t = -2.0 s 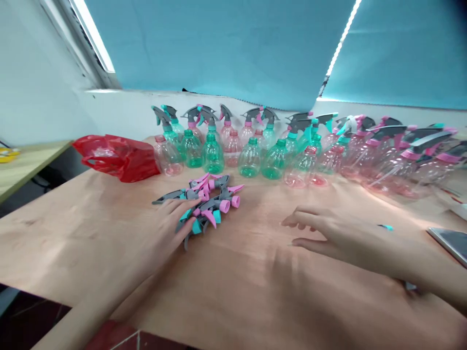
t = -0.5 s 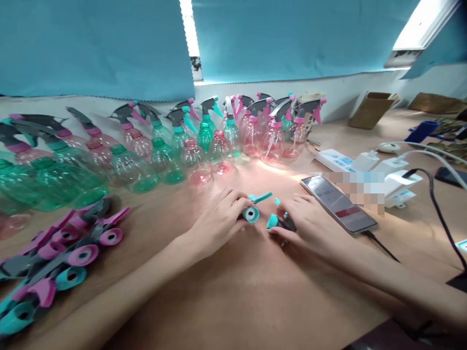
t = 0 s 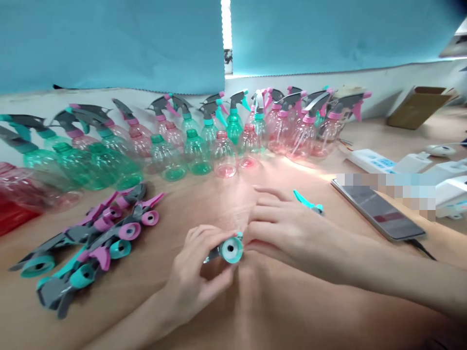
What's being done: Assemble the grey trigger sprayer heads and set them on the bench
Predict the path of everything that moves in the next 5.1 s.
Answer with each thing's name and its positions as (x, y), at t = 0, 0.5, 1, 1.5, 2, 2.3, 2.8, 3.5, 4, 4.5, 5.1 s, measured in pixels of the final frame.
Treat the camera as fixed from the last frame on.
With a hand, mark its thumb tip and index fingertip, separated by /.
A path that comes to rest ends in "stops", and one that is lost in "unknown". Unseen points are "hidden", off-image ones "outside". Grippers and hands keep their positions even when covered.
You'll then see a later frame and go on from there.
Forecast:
grey and teal trigger sprayer head: (228, 250) (208, 254) (197, 242) (195, 240) (200, 240) (200, 240) (202, 242) (200, 241) (199, 237) (203, 237) (205, 241)
left hand: (231, 257)/(239, 238) (221, 266)/(226, 248) (213, 254)/(215, 236) (209, 243)/(210, 242) (208, 245)/(214, 238) (209, 244)/(214, 242) (215, 242)/(213, 240) (218, 244)/(215, 236) (215, 246)/(219, 226) (221, 245)/(223, 229) (220, 247)/(224, 231)
right hand: (250, 242)/(253, 249) (233, 245)/(233, 254) (221, 246)/(228, 243) (229, 247)/(214, 244) (225, 235)/(216, 235) (221, 238)/(210, 242) (233, 243)/(217, 243) (228, 236)/(216, 231) (227, 227)/(221, 234) (227, 231)/(224, 240) (233, 237)/(228, 247)

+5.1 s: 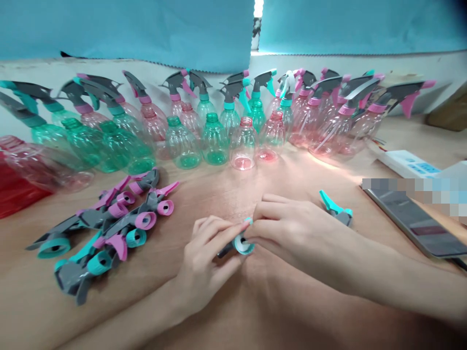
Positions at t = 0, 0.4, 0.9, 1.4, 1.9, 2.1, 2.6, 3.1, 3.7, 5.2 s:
grey and teal trigger sprayer head: (239, 244) (238, 243) (234, 242) (234, 242) (237, 242) (238, 247) (84, 219) (73, 233) (104, 226) (104, 226)
grey and teal trigger sprayer head: (339, 213) (339, 213) (339, 213) (339, 213) (339, 213) (339, 213) (330, 227) (280, 242) (179, 292) (200, 263)
left hand: (245, 246)/(252, 231) (240, 244)/(251, 229) (243, 243)/(249, 221) (243, 244)/(249, 226) (247, 246)/(244, 236) (245, 250)/(248, 243) (96, 227)/(70, 199) (90, 228)/(56, 226) (160, 289)/(157, 259) (219, 267)/(208, 244)
right hand: (262, 238)/(256, 249) (262, 238)/(258, 249) (254, 240)/(256, 247) (253, 241)/(252, 246) (251, 244)/(241, 243) (264, 253)/(250, 253) (325, 247)/(313, 210) (268, 251)/(265, 246) (195, 291)/(191, 275) (209, 259)/(215, 246)

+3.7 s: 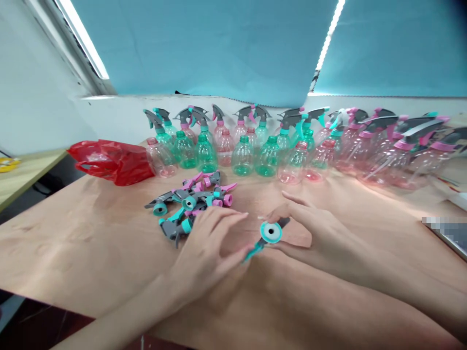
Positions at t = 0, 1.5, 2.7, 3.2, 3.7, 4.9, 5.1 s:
grey and teal trigger sprayer head: (271, 233) (275, 227) (279, 224) (282, 227) (286, 230) (285, 232) (283, 228)
left hand: (244, 239)/(247, 217) (281, 241)/(275, 221) (268, 227)/(275, 224) (274, 232)/(277, 229) (278, 236)/(282, 232) (278, 239)/(281, 233) (276, 235)/(279, 229)
right hand: (274, 242)/(271, 231) (277, 230)/(276, 226) (280, 223)/(278, 219) (279, 228)/(279, 224) (285, 231)/(279, 222) (287, 232)/(280, 220) (287, 231)/(281, 218)

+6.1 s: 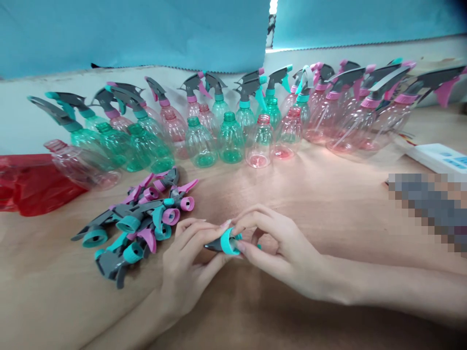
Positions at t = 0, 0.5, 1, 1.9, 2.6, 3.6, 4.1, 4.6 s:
grey and teal trigger sprayer head: (227, 243) (224, 239) (225, 240) (230, 245) (230, 254) (237, 255) (238, 250) (239, 249)
left hand: (233, 247)/(230, 234) (232, 249)/(228, 228) (233, 247)/(230, 231) (238, 254)/(237, 232) (231, 259)/(237, 247) (235, 257)/(240, 246) (233, 253)/(239, 244) (232, 253)/(240, 245)
right hand: (241, 249)/(233, 238) (244, 242)/(231, 242) (250, 243)/(230, 247) (248, 245)/(242, 244) (231, 250)/(248, 242) (244, 265)/(257, 245) (237, 253)/(251, 237) (244, 252)/(248, 227)

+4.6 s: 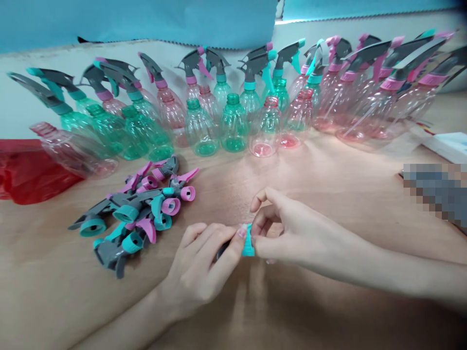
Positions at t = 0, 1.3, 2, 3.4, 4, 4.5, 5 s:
grey and teal trigger sprayer head: (243, 241) (233, 234) (234, 237) (149, 175) (155, 176) (156, 172) (156, 172)
grey and pink trigger sprayer head: (165, 206) (165, 206) (165, 206) (165, 206) (165, 206) (165, 206) (166, 216)
left hand: (235, 245)/(243, 237) (239, 240)/(238, 225) (238, 241)/(240, 227) (140, 167)/(140, 180) (151, 191)/(150, 176) (144, 197)/(147, 182) (132, 196)/(139, 188)
right hand: (249, 245)/(252, 218) (253, 233)/(244, 242) (258, 244)/(248, 250) (240, 232)/(233, 225) (241, 231)/(236, 227) (203, 237)/(199, 226) (154, 235)/(174, 212)

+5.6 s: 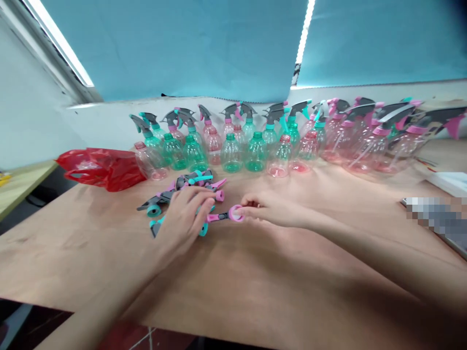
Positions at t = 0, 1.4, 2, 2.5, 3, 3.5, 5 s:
grey and pink trigger sprayer head: (228, 215) (278, 225) (276, 227) (266, 219) stops
left hand: (210, 201)/(217, 197) (293, 235)/(296, 223) (290, 237)/(292, 224) (279, 224)/(281, 213) (279, 223)/(279, 217) (277, 219)/(277, 207) (278, 224)/(276, 210)
right hand: (236, 211)/(243, 219) (304, 217)/(307, 231) (294, 225)/(296, 217) (296, 215)/(297, 216) (286, 212)/(289, 217) (289, 212)/(290, 227) (289, 212)/(283, 215)

